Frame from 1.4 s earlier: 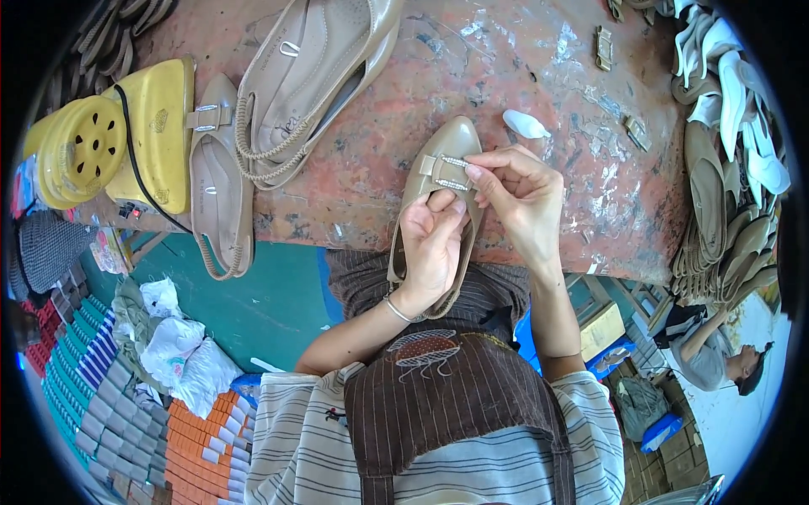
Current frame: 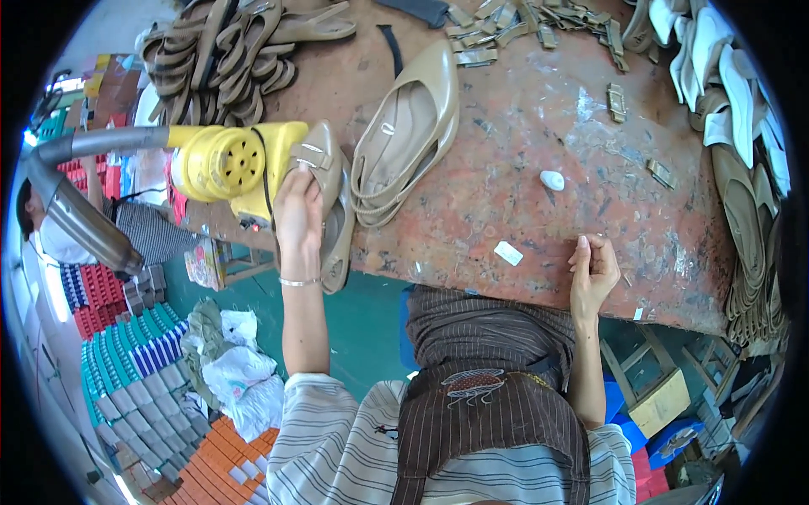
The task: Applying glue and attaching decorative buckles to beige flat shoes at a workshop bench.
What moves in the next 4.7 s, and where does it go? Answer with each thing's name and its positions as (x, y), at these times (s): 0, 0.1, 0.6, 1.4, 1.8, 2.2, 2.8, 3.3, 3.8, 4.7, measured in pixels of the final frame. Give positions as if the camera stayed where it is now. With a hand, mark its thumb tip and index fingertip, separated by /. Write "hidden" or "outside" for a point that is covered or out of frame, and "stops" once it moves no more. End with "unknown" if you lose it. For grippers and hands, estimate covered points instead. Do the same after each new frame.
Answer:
beige slingback flat shoe: (311, 189) (330, 174) stops
beige slingback flat shoe: (404, 129) (404, 129) (375, 96) (501, 251) stops
small white glue bottle: (552, 181) (552, 181) (552, 185) (556, 235) (545, 229) (541, 228) (537, 225) (554, 221) (573, 170) (573, 170)
decorative buckle with beige strap: (661, 173) (661, 173) (661, 173) (661, 173) (661, 173) (661, 173) (661, 173) (661, 173) (661, 173) (508, 213)
left hand: (298, 168)/(302, 158) (316, 179)/(305, 172) (339, 105)/(334, 100) (512, 263)/(512, 236) (512, 247)/(514, 217) (513, 243)/(510, 243) (511, 245)/(515, 232) (512, 241)/(511, 236) (501, 248)/(497, 247) (505, 236)/(518, 227)
right hand: (582, 239)/(581, 240) (582, 229)/(591, 220) (539, 189)/(551, 176) (545, 247)/(556, 226) (541, 243)/(549, 223) (539, 242)/(547, 223) (538, 240)/(546, 226) (552, 235)/(558, 221) (591, 191)/(601, 164) (524, 215)/(518, 204)

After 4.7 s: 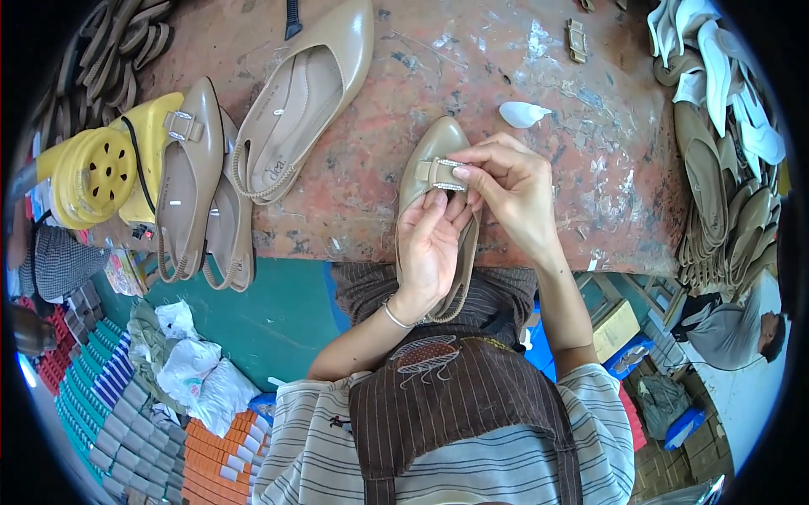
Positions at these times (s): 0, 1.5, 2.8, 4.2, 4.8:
beige slingback flat shoe: (437, 212) (118, 271) (155, 172) stops
beige slingback flat shoe: (301, 104) (301, 104) (445, 215) (447, 211) (448, 209)
small white glue bottle: (522, 114) (522, 114) (535, 189) (494, 190) (509, 187)
decorative buckle with beige strap: (444, 174) hidden (142, 120) stops
left hand: (438, 196)/(452, 183) (122, 313)/(100, 288) (477, 249)/(457, 215) (463, 212)/(458, 177) (464, 210)/(459, 179)
right hand: (460, 169)/(452, 156) (535, 180)/(531, 178) (519, 191)/(526, 173) (493, 202)/(501, 188) (507, 200)/(511, 182)

